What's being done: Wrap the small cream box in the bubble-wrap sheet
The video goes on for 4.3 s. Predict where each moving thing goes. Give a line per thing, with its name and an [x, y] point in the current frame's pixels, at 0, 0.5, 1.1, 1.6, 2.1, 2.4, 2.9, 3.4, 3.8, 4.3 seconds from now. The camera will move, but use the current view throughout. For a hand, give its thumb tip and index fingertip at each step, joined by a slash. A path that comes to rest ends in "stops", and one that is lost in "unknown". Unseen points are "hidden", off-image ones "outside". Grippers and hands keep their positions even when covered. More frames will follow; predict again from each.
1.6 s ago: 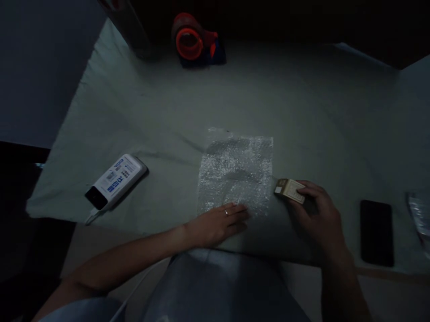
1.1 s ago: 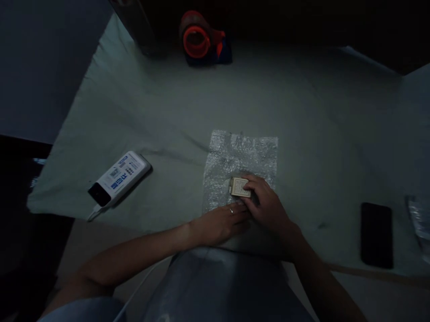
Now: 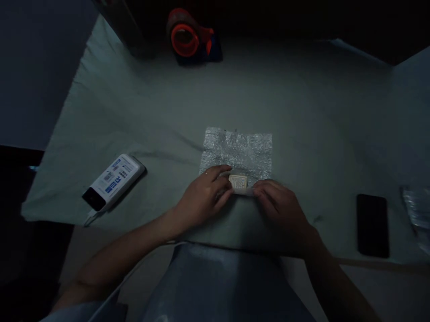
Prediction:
bubble-wrap sheet: [237, 164] [237, 163] [236, 162] [237, 162] [237, 162] [239, 162] [248, 162] [248, 163] [248, 165] [242, 163]
left hand: [232, 190]/[231, 189] [232, 179]/[231, 180] [206, 185]/[203, 186] [210, 169]/[207, 165] [212, 178]/[204, 184] [212, 181]/[210, 179] [232, 183]/[230, 170] [234, 200]/[242, 197] [237, 199]/[242, 196] [237, 201]/[246, 196]
right hand: [257, 192]/[252, 195] [250, 192]/[244, 186] [236, 198]/[230, 188] [235, 197]/[232, 187] [235, 197]/[232, 187] [235, 197]/[232, 188] [238, 198]/[233, 191] [252, 199]/[245, 192] [265, 192]/[274, 181] [249, 185]/[249, 180]

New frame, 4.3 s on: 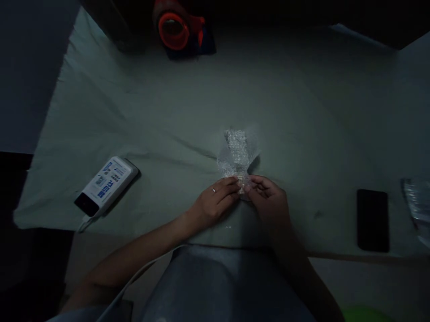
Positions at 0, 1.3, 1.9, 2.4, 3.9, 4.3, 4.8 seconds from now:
small cream box: [237, 184] [232, 188] [232, 186] [230, 186] [232, 170] [231, 175] [236, 166]
left hand: [235, 201]/[243, 196] [238, 158]/[233, 163] [231, 161]/[230, 158] [234, 160]/[235, 159] [229, 148]/[223, 141] [230, 153]/[227, 138] [238, 172]/[238, 155]
right hand: [246, 185]/[246, 179] [238, 189]/[232, 180] [236, 199]/[231, 198] [235, 196]/[230, 196] [230, 177]/[225, 162] [233, 178]/[227, 162] [235, 177]/[242, 156]

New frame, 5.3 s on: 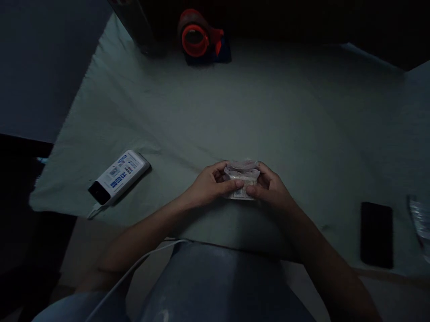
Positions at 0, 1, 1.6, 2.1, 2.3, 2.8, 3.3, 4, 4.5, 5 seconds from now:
small cream box: [242, 186] [236, 188] [233, 201] [241, 191] [241, 190] [237, 205] [236, 211] [240, 202] [238, 194] [239, 192]
bubble-wrap sheet: [242, 180] [237, 185] [233, 197] [241, 190] [240, 189] [237, 203] [236, 210] [245, 193] [245, 172] [242, 173]
left hand: [246, 184]/[245, 171] [239, 196]/[241, 184] [240, 194]/[237, 184] [239, 212]/[236, 164] [235, 205]/[233, 168] [235, 197]/[239, 183] [238, 204]/[241, 208] [234, 212]/[241, 175] [246, 209]/[242, 176] [213, 191]/[219, 177]
right hand: [246, 188]/[243, 168] [248, 197]/[244, 202] [245, 213]/[240, 205] [244, 203]/[248, 181] [247, 201]/[251, 175] [252, 199]/[241, 194] [248, 205]/[244, 210] [264, 177]/[262, 179] [272, 145]/[270, 134] [261, 188]/[263, 170]

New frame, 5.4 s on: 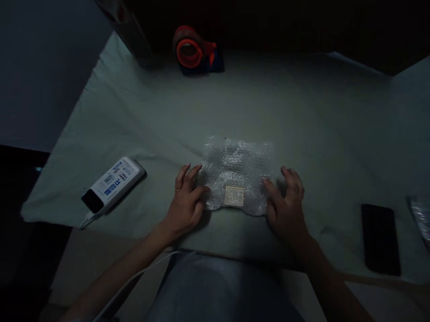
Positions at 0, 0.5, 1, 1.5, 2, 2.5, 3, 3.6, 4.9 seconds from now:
small cream box: [234, 196] [234, 196] [236, 196] [279, 187] [241, 186] stops
bubble-wrap sheet: [238, 176] [233, 181] [232, 182] [236, 180] [236, 180] [236, 180] [237, 173] [238, 167] [240, 168]
left hand: [201, 198]/[210, 194] [216, 228]/[223, 224] [237, 242]/[250, 232] [232, 233]/[247, 225] [239, 236]/[252, 228] [238, 234]/[251, 227] [225, 202]/[227, 200] [232, 174]/[228, 177] [221, 176]/[217, 166]
right hand: [270, 196]/[261, 182] [269, 219]/[258, 209] [243, 202]/[241, 186] [280, 197]/[289, 177] [249, 194]/[242, 182] [246, 196]/[245, 177] [259, 206]/[256, 210] [254, 194]/[247, 186] [246, 195]/[231, 184]

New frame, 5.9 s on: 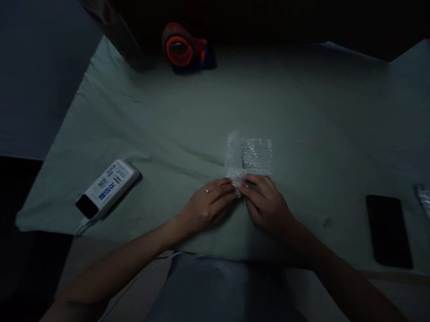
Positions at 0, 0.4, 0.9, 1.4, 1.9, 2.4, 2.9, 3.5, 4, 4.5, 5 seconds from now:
bubble-wrap sheet: [247, 164] [247, 166] [248, 166] [248, 166] [241, 167] [235, 166] [236, 165] [236, 164] [235, 166] [237, 167] [237, 170]
left hand: [228, 203]/[241, 196] [235, 196]/[241, 193] [237, 197]/[244, 191] [237, 197]/[244, 192] [242, 197]/[245, 192] [234, 199]/[247, 192] [237, 199]/[249, 194] [237, 197]/[242, 193] [237, 195]/[243, 191] [238, 194]/[244, 190] [235, 159]/[234, 158]
right hand: [251, 196]/[238, 187] [274, 191]/[280, 178] [263, 188]/[267, 197] [258, 183]/[265, 187] [253, 184]/[256, 182] [253, 188]/[243, 180] [244, 180]/[238, 174] [250, 183]/[241, 169] [243, 183]/[238, 161] [246, 198]/[239, 186] [249, 196]/[243, 191]

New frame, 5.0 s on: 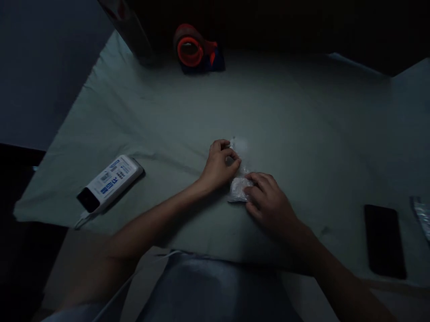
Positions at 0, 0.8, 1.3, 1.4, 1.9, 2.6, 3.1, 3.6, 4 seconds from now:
small cream box: [241, 190] [238, 180] [239, 185] [239, 183] [239, 180] [240, 172] [240, 175] stops
left hand: [239, 161]/[238, 161] [233, 161]/[231, 161] [232, 159]/[230, 159] [232, 158]/[230, 158] [226, 160]/[230, 155] [236, 180]/[243, 165] [235, 182]/[243, 171] stops
right hand: [251, 198]/[245, 194] [246, 175]/[237, 172] [237, 193]/[237, 171] [240, 191]/[237, 170] [240, 188]/[235, 172] [253, 152]/[248, 147] [243, 155]/[241, 158] [244, 151]/[237, 147] [241, 151]/[238, 152]

